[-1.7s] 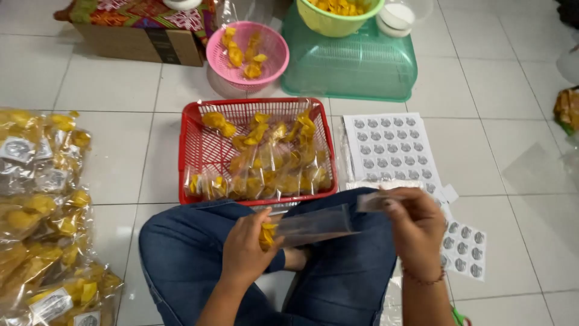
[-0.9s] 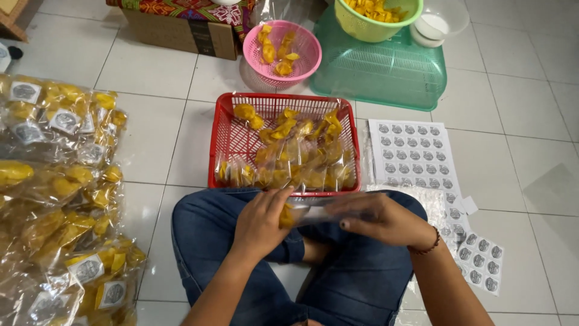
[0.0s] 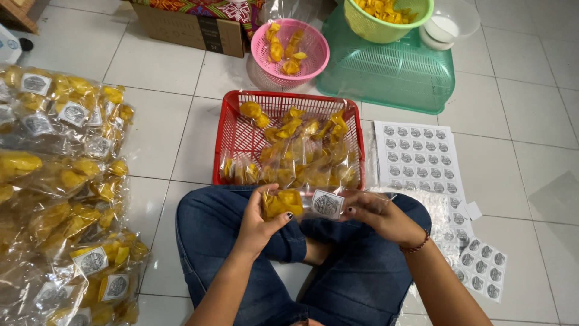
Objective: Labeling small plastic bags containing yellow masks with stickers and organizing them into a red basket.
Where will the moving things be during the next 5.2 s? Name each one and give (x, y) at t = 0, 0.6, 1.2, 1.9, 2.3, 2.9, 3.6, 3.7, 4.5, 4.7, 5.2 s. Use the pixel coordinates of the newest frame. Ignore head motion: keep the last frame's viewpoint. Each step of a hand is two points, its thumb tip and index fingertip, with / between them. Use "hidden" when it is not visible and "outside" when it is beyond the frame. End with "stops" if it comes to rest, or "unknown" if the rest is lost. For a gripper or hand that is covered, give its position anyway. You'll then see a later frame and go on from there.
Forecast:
square white logo label: (327, 204) (324, 198) (322, 199) (326, 199) (323, 197) (320, 196) (317, 196) (315, 196) (309, 199) (308, 196) (306, 200)
right hand: (351, 210)/(340, 209) (342, 198)/(336, 192) (339, 197)/(334, 194) (339, 196)/(334, 193) (339, 195)/(335, 189) (336, 195)/(334, 189) (326, 205)/(331, 190) (328, 201)/(330, 192) (325, 198)/(324, 193) (323, 199)/(328, 184) (321, 201)/(327, 185)

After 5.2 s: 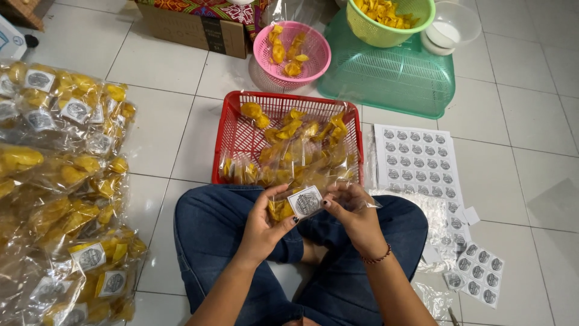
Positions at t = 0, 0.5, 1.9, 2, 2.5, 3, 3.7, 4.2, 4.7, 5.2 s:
clear plastic bag of yellow pieces: (306, 202) (306, 202) (327, 240) (325, 246) (325, 217) (322, 199) (307, 221) (313, 210) (325, 211) (317, 207)
square white logo label: (306, 202) (301, 204) (303, 236) (301, 239) hidden hidden hidden hidden hidden hidden
left hand: (298, 219)/(287, 186) (294, 220)/(283, 185) (292, 235)/(303, 210) (291, 236)/(306, 213) (287, 218)/(291, 203) (316, 208)/(308, 175) (307, 213)/(299, 210) (293, 217)/(296, 199) (291, 226)/(293, 218) (279, 223)/(284, 219)
right hand: (321, 203)/(328, 187) (322, 206)/(327, 196) (363, 238)/(354, 213) (351, 239)/(343, 219) (345, 205)/(342, 203) (342, 199)/(340, 200) (336, 208)/(333, 209) (343, 192)/(332, 194) (386, 178)/(381, 161) (416, 158)/(404, 140)

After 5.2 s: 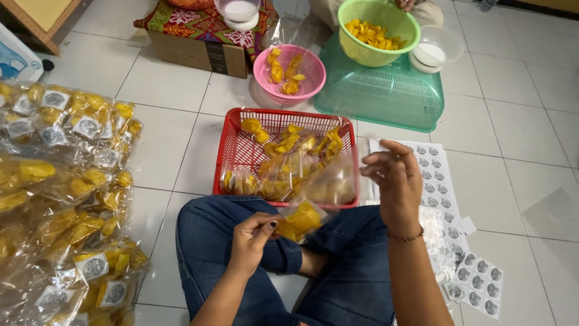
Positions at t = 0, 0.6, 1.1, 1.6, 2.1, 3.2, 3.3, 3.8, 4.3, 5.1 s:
clear plastic bag of yellow pieces: (310, 208) (305, 201) (301, 216) (300, 228) (295, 218) (304, 208) (302, 212) (298, 238) (292, 267) (303, 268)
left hand: (275, 223)/(280, 220) (278, 225)/(278, 202) (289, 207)/(291, 203) (279, 204)/(288, 205) (271, 195)/(285, 180) (289, 226)/(286, 201) (289, 228)/(288, 204) (282, 246)/(288, 223) (283, 263)/(289, 254) (290, 270)/(300, 258)
right hand: (395, 158)/(385, 143) (319, 205)/(318, 205) (316, 208)/(314, 201) (323, 201)/(319, 201) (309, 211)/(304, 213) (311, 227)/(307, 211) (313, 229)/(312, 221) (315, 257)/(304, 220) (303, 254)/(298, 249) (310, 256)/(305, 250)

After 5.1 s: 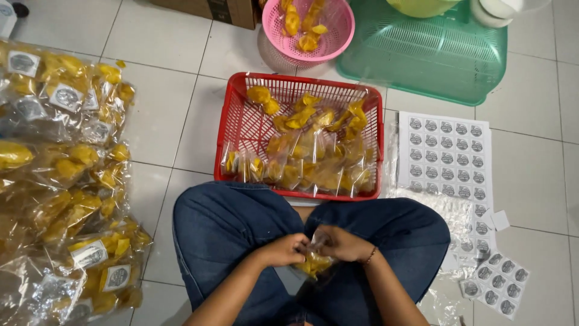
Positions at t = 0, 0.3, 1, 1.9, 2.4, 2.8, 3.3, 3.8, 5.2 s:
clear plastic bag of yellow pieces: (314, 261) (318, 210) (295, 190) (279, 146) (278, 153) hidden hidden hidden hidden
clear plastic bag of yellow pieces: (356, 120) (356, 120) (356, 120) (356, 120) (356, 120) (356, 120) (356, 120) (349, 113) (314, 232)
left hand: (300, 261)/(310, 247) (296, 218)/(300, 195) (288, 203)/(293, 175) (282, 144)/(273, 130) (283, 142)/(280, 145) (280, 141)/(270, 130) (252, 203)/(252, 197) (251, 204)/(251, 199) (301, 249)/(301, 212)
right hand: (323, 251)/(317, 244) (335, 214)/(335, 202) (304, 197)/(300, 184) (416, 211)/(416, 205) (416, 209)/(418, 204) (415, 196)/(414, 193) (376, 131)/(375, 127) (346, 115)/(347, 109) (338, 263)/(327, 244)

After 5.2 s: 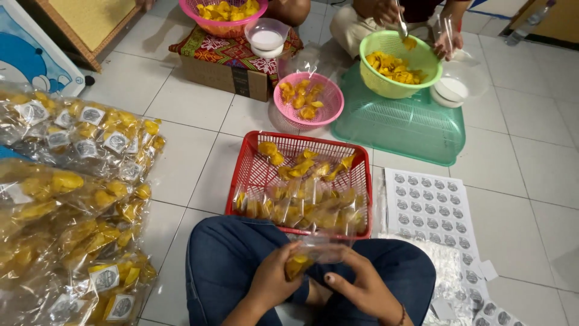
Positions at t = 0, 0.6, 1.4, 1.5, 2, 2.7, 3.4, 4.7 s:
clear plastic bag of yellow pieces: (309, 257) (313, 295) outside outside outside outside outside (241, 239)
left hand: (299, 278)/(299, 243) (275, 308)/(282, 276) outside/(285, 300) outside/(289, 305) outside/(298, 319) outside/(289, 313) outside/(297, 322) (266, 259)/(254, 243)
right hand: (328, 278)/(319, 261) (366, 299)/(361, 301) outside outside outside outside outside (439, 308)/(440, 299)

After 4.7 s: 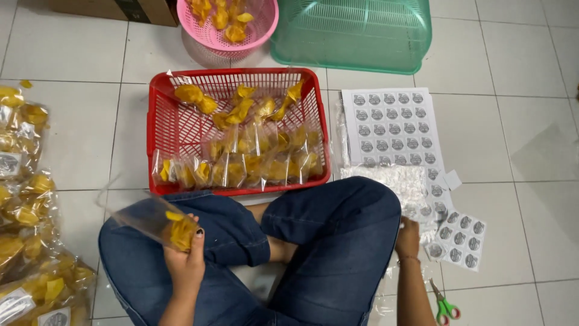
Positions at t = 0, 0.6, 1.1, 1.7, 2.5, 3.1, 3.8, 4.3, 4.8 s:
clear plastic bag of yellow pieces: (161, 222) (182, 205) (203, 221) (243, 251) (233, 232) (239, 225) (239, 224) (243, 229) (249, 247)
square white logo label: hidden hidden (424, 190) (343, 194) (292, 211) (267, 224) (259, 222) (273, 225) (278, 243)
left hand: (201, 235)/(182, 220) (210, 229)/(197, 218) (216, 240)/(204, 221) (225, 276)/(213, 250) (214, 245)/(191, 218) (216, 236)/(199, 210) (213, 232)/(203, 207) (208, 252)/(208, 212) (223, 265)/(216, 232)
right hand: (399, 227)/(400, 218) (393, 227)/(397, 220) (432, 199)/(435, 189) (356, 206)/(355, 189) (313, 213)/(311, 202) (303, 228)/(286, 220) (272, 225)/(264, 220) (293, 223)/(278, 212) (295, 250)/(281, 234)

